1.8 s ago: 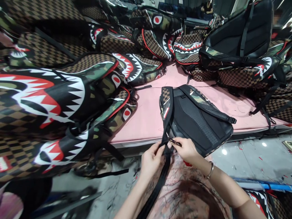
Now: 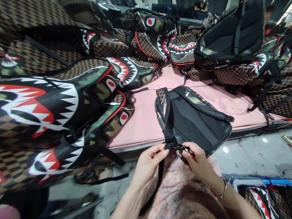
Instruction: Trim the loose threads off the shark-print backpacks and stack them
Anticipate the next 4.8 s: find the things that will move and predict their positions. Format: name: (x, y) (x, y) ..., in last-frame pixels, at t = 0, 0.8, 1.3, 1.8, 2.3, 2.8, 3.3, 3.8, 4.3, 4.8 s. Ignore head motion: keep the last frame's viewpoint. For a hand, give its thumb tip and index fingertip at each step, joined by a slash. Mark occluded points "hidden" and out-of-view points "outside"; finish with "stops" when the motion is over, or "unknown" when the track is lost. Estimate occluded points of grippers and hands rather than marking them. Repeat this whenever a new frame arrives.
shark-print backpack with black padded back: (193, 122) (192, 122) (192, 122) (192, 121) (192, 121) (192, 122) (190, 133) (185, 134) (182, 136) (177, 139)
small black thread snips: (184, 148) (185, 145) (181, 141) (180, 147) (180, 145) (175, 136) (178, 141) (177, 149) (176, 139) (174, 128)
left hand: (171, 151)/(170, 148) (171, 151)/(173, 148) (173, 146)/(170, 153) (173, 142)/(169, 148) (170, 142)/(167, 149) (152, 162)/(155, 161) (156, 170)/(159, 161) (162, 137)/(161, 137) (162, 137)/(162, 139) (154, 137)/(156, 138)
right hand: (184, 150)/(181, 149) (185, 146)/(182, 147) (175, 142)/(177, 146) (187, 151)/(184, 144) (185, 148)/(182, 143) (169, 139)/(169, 133) (168, 148)/(177, 150) (175, 152)/(174, 150) (172, 143)/(175, 141) (172, 133)/(173, 131)

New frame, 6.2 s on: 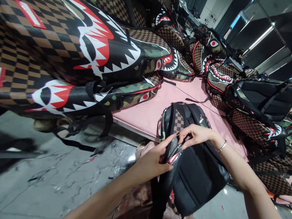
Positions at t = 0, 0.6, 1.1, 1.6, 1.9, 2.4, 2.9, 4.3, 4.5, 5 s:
small black thread snips: (183, 142) (184, 141) (187, 137) (186, 137) (183, 142) (193, 136) (191, 134) (193, 150) (196, 156) (192, 162)
left hand: (173, 168)/(175, 136) (172, 167)/(173, 135) (168, 164)/(171, 133) (168, 162)/(170, 132) (170, 164)/(173, 131) (175, 163)/(178, 129) (175, 163)/(178, 128) (181, 160)/(182, 133) (182, 155)/(180, 152) (179, 154)/(179, 157)
right hand: (182, 149)/(180, 147) (182, 148)/(180, 144) (188, 140)/(186, 135) (186, 141)/(184, 136) (183, 145)/(182, 141) (193, 140)/(191, 135) (192, 138)/(190, 133) (194, 152)/(192, 148) (199, 159)/(198, 154) (195, 167)/(193, 162)

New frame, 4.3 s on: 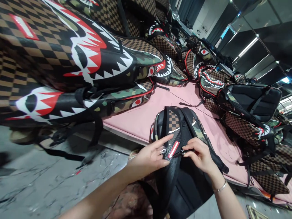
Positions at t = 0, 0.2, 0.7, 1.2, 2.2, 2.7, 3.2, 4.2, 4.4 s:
shark-print backpack with black padded back: (183, 161) (184, 160) (187, 162) (186, 159) (186, 159) (179, 156) (190, 152) (189, 155) (189, 155)
small black thread snips: (183, 152) (187, 158) (183, 164) (190, 136) (178, 118) (234, 173) (219, 183) (213, 182) (211, 182)
left hand: (171, 162)/(173, 136) (173, 158)/(172, 155) (170, 157)/(171, 161) (136, 153)/(137, 150) (160, 110)/(157, 118) unknown
right hand: (185, 154)/(183, 150) (190, 161)/(189, 156) (186, 169)/(184, 164) (187, 135)/(186, 134) (180, 118)/(180, 119) (228, 173)/(223, 170) (206, 184)/(203, 173) (215, 186)/(214, 184) (214, 186)/(216, 189)

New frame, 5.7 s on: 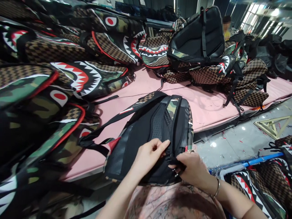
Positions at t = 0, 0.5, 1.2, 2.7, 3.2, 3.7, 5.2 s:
small black thread snips: (176, 172) (184, 152) (182, 143) (183, 164) (181, 167) (183, 164) (192, 156)
left hand: (172, 143)/(164, 153) (164, 142)/(162, 145) (170, 142)/(168, 148) (173, 156)/(173, 155) (170, 153)/(170, 159) (176, 159)/(168, 162) (176, 152)/(178, 155)
right hand: (173, 167)/(177, 169) (185, 157)/(183, 149) (185, 142)/(185, 142) (178, 159)/(177, 162) (180, 161)/(176, 161) (180, 163)/(177, 160) (192, 159)/(191, 158)

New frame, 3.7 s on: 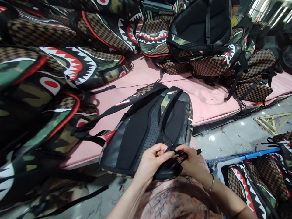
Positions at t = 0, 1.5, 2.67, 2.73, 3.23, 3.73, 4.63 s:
small black thread snips: (181, 158) (190, 150) (189, 151) (190, 150) (191, 156) (182, 151) (169, 156)
left hand: (173, 152)/(165, 155) (174, 146)/(175, 148) (175, 151)/(173, 149) (173, 149)/(170, 148) (165, 151)/(168, 147) unknown
right hand: (178, 156)/(174, 153) (190, 153)/(189, 152) (187, 152)/(186, 153) (188, 150)/(186, 152) (182, 160)/(187, 165) (175, 157)/(183, 163) (171, 163)/(169, 155)

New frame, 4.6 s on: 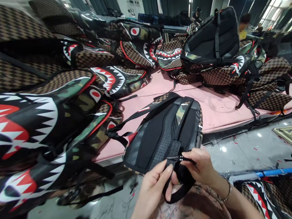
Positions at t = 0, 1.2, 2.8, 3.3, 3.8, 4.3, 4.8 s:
shark-print backpack with black padded back: (164, 137) (165, 138) (161, 114) (150, 112) (142, 111) (141, 111) (154, 107)
small black thread snips: (181, 158) (186, 143) (215, 105) (154, 149) (171, 140) (152, 84) (155, 112)
left hand: (175, 166)/(176, 176) (175, 164)/(176, 161) unknown
right hand: (182, 164)/(181, 158) (176, 152)/(183, 156) (208, 106)/(208, 102) (165, 143)/(158, 145) (168, 139)/(164, 132) (151, 90)/(153, 91) (148, 119)/(158, 108)

